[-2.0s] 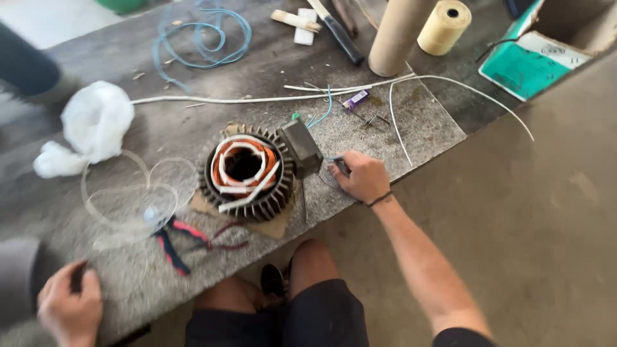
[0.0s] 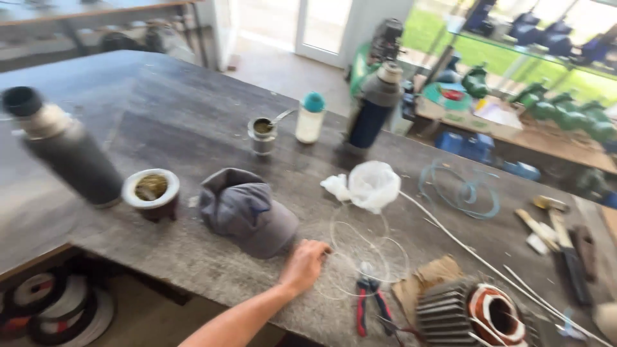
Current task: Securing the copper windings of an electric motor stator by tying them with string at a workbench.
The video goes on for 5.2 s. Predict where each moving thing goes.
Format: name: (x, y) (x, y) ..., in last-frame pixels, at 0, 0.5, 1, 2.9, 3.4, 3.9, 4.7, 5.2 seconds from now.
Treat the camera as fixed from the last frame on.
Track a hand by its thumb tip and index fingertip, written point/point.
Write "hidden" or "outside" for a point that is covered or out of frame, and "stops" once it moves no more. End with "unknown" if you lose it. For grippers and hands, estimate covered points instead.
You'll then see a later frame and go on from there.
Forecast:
brown mate gourd with metal rim and straw: (151, 195) (151, 195) (151, 195) (280, 279) (314, 284) (319, 294) (251, 217) (255, 229)
left hand: (321, 257)/(330, 254) (329, 260)/(337, 251) (325, 258)/(327, 248) (292, 303)/(249, 261) (306, 312)/(285, 270) (320, 324)/(286, 265) (260, 241)/(237, 205) (258, 258)/(214, 209)

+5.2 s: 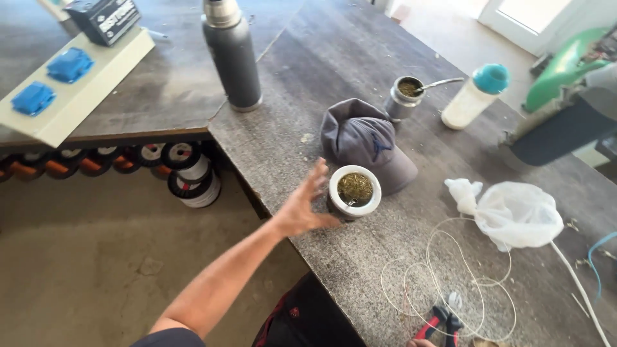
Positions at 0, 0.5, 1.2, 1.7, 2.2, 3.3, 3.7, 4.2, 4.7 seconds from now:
dark grey steel thermos: (232, 56) (231, 53) (274, 146) (279, 169) (279, 161) (294, 162) (299, 161) (303, 162) (296, 157)
left hand: (343, 227)/(324, 158) (249, 63)/(190, 25) (280, 168)/(278, 120) (290, 188)/(305, 152) (288, 183)/(311, 150) (297, 181)/(328, 152) (302, 182)/(335, 154) (304, 183)/(340, 154) (296, 177)/(334, 153)

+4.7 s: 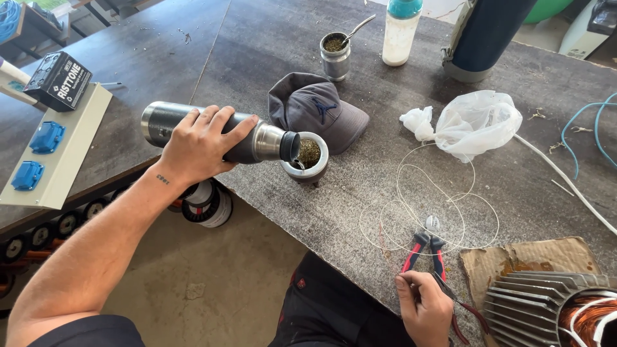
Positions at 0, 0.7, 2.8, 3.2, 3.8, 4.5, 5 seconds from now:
dark grey steel thermos: (220, 134) (218, 132) hidden hidden (206, 174) (218, 151) (222, 153)

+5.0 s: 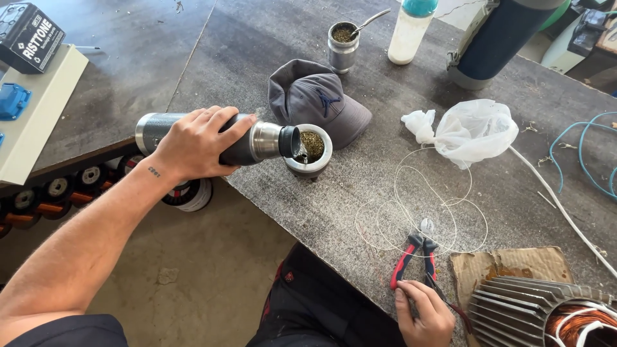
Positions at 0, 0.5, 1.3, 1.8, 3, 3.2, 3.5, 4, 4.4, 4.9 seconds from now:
dark grey steel thermos: (218, 138) (224, 139) (237, 129) (245, 123) stops
right hand: (398, 288)/(400, 283) (398, 289)/(401, 284) (404, 282)/(404, 278) (373, 252)/(381, 243) (366, 240)/(370, 241) (365, 244)/(370, 239) (371, 247)/(375, 252) (364, 279)/(367, 282) (362, 280)/(364, 278) (373, 269)/(371, 268)

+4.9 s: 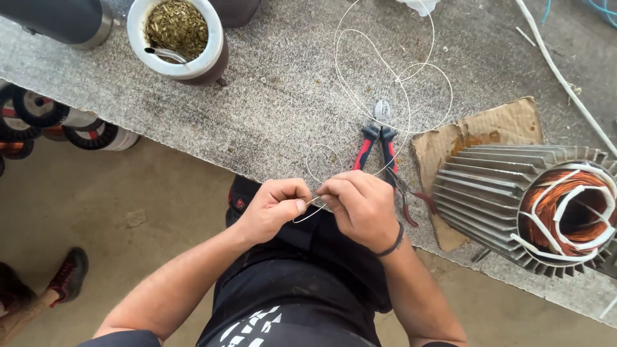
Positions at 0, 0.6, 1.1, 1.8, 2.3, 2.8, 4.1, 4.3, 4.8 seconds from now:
thin white string: (386, 101) (387, 95) (387, 93) stops
copper wire needle: (312, 200) (323, 201) (327, 182) (315, 176) (317, 158) (321, 168) (320, 174) stops
left hand: (308, 203)/(306, 211) (319, 202)/(315, 210) (325, 188)/(325, 196) (310, 185)/(330, 166) (316, 165)/(327, 153) (322, 170)/(317, 164) (317, 166)/(322, 162) stops
right hand: (323, 192)/(321, 190) (333, 198)/(334, 184) (334, 185)/(331, 178) (322, 189)/(325, 174) (328, 177)/(329, 170) (330, 171)/(329, 168) (323, 184)/(324, 172) (327, 185)/(325, 173) (326, 179)/(327, 170)

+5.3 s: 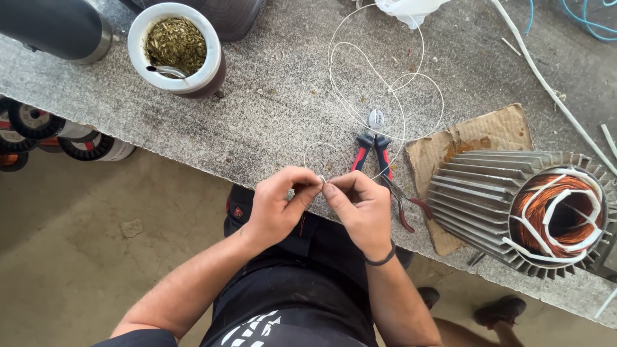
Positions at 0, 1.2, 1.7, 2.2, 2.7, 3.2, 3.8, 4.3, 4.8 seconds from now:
copper wire needle: (303, 222) (301, 232) (294, 235) (294, 222) (314, 231) (317, 233) (321, 236) (338, 228) (313, 229)
left hand: (318, 184)/(319, 179) (316, 193)/(314, 180) (317, 192)/(310, 178) (309, 181)/(315, 175) (309, 183)/(316, 182) (304, 178)/(313, 179) (307, 189)/(312, 189) (307, 188)/(312, 192) (301, 187)/(308, 188)
right hand: (325, 186)/(326, 185) (317, 197)/(319, 187) (318, 205)/(328, 184) (310, 209)/(315, 185) (314, 209)/(318, 179) (313, 229)/(329, 177) (311, 212)/(316, 184) (320, 182)/(318, 179) (317, 185)/(322, 172)

